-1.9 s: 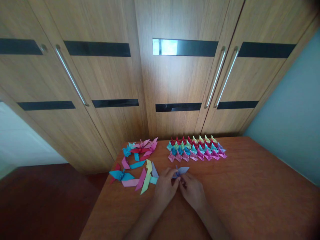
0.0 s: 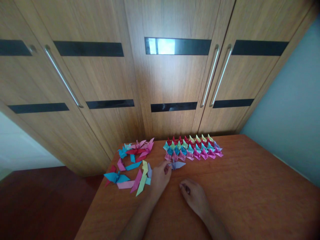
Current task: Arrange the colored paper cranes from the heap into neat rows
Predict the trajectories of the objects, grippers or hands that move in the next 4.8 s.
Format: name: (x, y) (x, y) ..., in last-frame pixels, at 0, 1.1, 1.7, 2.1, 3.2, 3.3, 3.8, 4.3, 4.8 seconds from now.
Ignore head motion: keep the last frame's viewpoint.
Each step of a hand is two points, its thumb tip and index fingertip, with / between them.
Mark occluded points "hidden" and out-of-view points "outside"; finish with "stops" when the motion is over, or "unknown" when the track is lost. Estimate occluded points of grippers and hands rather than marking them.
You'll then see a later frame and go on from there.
red paper crane: (134, 151) (134, 151) (137, 152) (137, 151) (171, 181) (171, 180) (169, 183) (170, 186) (170, 177)
left hand: (169, 168)/(172, 164) (132, 152)/(132, 150) (134, 150)/(134, 151) (135, 148)/(135, 149) (167, 182)/(171, 182) (166, 181)/(169, 181) (166, 187)/(169, 189) (166, 185)/(165, 190) (163, 179)/(162, 185)
right hand: (182, 185)/(181, 190) (177, 185)/(175, 190) (177, 186)/(175, 190) (177, 185)/(175, 190) (173, 178)/(172, 179) (174, 178)/(174, 178) (175, 182)/(172, 180) (179, 181)/(176, 180) (187, 173)/(185, 175)

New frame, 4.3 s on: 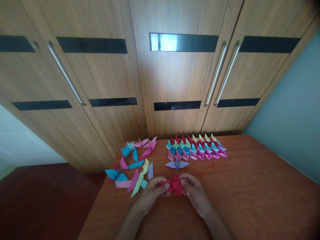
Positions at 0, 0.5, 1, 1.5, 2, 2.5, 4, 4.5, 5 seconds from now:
red paper crane: (174, 185) (174, 176) (177, 180) (195, 168) (193, 165) stops
blue paper crane: (115, 175) (115, 175) (115, 175) (115, 175) (115, 175) (115, 175) (123, 179) (142, 174) (173, 184)
left hand: (169, 185)/(169, 190) (167, 178)/(165, 184) (172, 183)/(172, 190) (173, 187)/(173, 191) (173, 186)/(173, 191) (173, 186)/(173, 191) (121, 173)/(121, 171) (138, 168)/(139, 165) (169, 184)/(170, 180)
right hand: (183, 181)/(180, 180) (191, 173)/(189, 175) (183, 184)/(182, 187) (200, 172)/(202, 175) (195, 167)/(198, 171) (195, 168)/(197, 171) (188, 178)/(188, 184) (183, 176)/(181, 182) (177, 182)/(176, 185)

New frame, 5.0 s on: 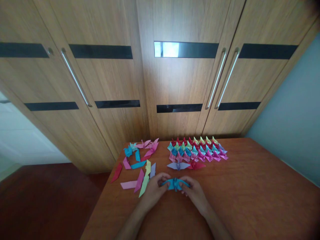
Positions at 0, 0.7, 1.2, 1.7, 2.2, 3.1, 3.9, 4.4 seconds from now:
blue paper crane: (175, 183) (176, 190) (177, 188) (173, 179) (174, 180) (212, 167) (211, 165) (209, 164)
left hand: (170, 184)/(171, 180) (172, 191)/(172, 195) (168, 189)/(167, 193) (167, 180)/(166, 187) (172, 182)/(171, 190) (175, 188)/(174, 194) stops
right hand: (179, 182)/(178, 185) (183, 188)/(183, 192) (187, 183)/(189, 191) (188, 175)/(189, 185) (178, 186)/(178, 189) (216, 173)/(216, 173) (215, 170)/(216, 169) (213, 169)/(214, 169)

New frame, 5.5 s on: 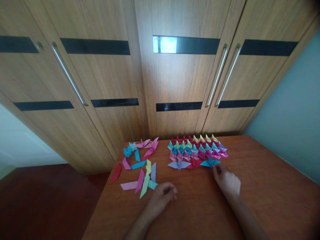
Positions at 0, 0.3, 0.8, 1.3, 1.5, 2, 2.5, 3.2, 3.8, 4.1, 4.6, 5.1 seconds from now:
blue paper crane: (127, 151) (127, 151) (127, 151) (127, 151) (128, 151) (132, 154) (180, 186) (181, 187) (179, 183) (173, 177) (193, 175) (230, 163)
left hand: (176, 190)/(177, 195) (173, 185)/(174, 190) (132, 158)/(130, 157) (133, 156)/(131, 154) (133, 155)/(131, 153) (129, 158)/(129, 160) (175, 186)/(174, 190) (177, 189)/(178, 194) (171, 184)/(170, 190) (170, 180)/(169, 187) (176, 187)/(175, 194) (177, 189)/(177, 196)
right hand: (214, 168)/(216, 170) (202, 171)/(203, 174) (185, 180)/(186, 187) (185, 180)/(186, 187) (185, 180)/(186, 187) (185, 179)/(187, 187) (188, 179)/(182, 181) (186, 184)/(185, 181) (192, 177)/(190, 178) (189, 180)/(189, 182) (199, 181)/(199, 183) (233, 168)/(235, 170)

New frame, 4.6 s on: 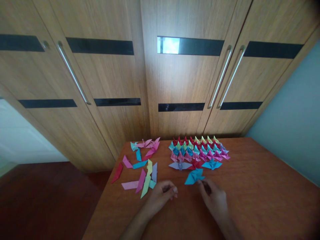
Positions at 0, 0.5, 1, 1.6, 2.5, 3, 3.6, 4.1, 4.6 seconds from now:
blue paper crane: (195, 176) (232, 165) (227, 163) stops
bright pink paper crane: (154, 147) (154, 147) (154, 147) (154, 147) (154, 147) (155, 146) (172, 171) (176, 172) (175, 181)
left hand: (178, 188)/(176, 195) (179, 190)/(178, 196) (178, 190)/(177, 196) (178, 190)/(177, 196) (149, 153)/(149, 150) (151, 148)/(152, 147) (165, 172)/(170, 170) (166, 177)/(171, 169) (168, 176)/(170, 174)
right hand: (200, 183)/(200, 184) (235, 170)/(237, 172) (230, 167)/(232, 170) (230, 167)/(233, 170) (183, 184)/(183, 191) (183, 184)/(184, 191) (177, 179)/(175, 182) (182, 177)/(181, 182) (182, 182)/(182, 190)

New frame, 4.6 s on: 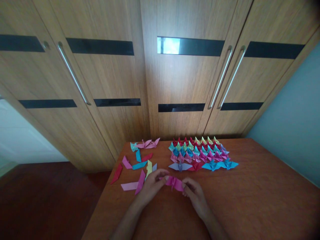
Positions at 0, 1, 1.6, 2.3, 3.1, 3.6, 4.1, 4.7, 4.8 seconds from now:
bright pink paper crane: (174, 183) (177, 184) (177, 181) (176, 176) (230, 175) (229, 171) stops
left hand: (167, 177)/(170, 175) (173, 184)/(173, 188) (169, 181)/(166, 185) (172, 177)/(170, 186) (178, 184)/(177, 192) (179, 186)/(179, 194) (179, 186)/(179, 194) (179, 186)/(179, 193) (175, 181)/(176, 187)
right hand: (182, 183)/(182, 191) (183, 184)/(180, 188) (190, 179)/(190, 182) (181, 183)/(180, 185) (233, 182)/(234, 181) (231, 176)/(232, 175) (232, 176)/(232, 176) (233, 176)/(234, 175) (224, 175)/(224, 174)

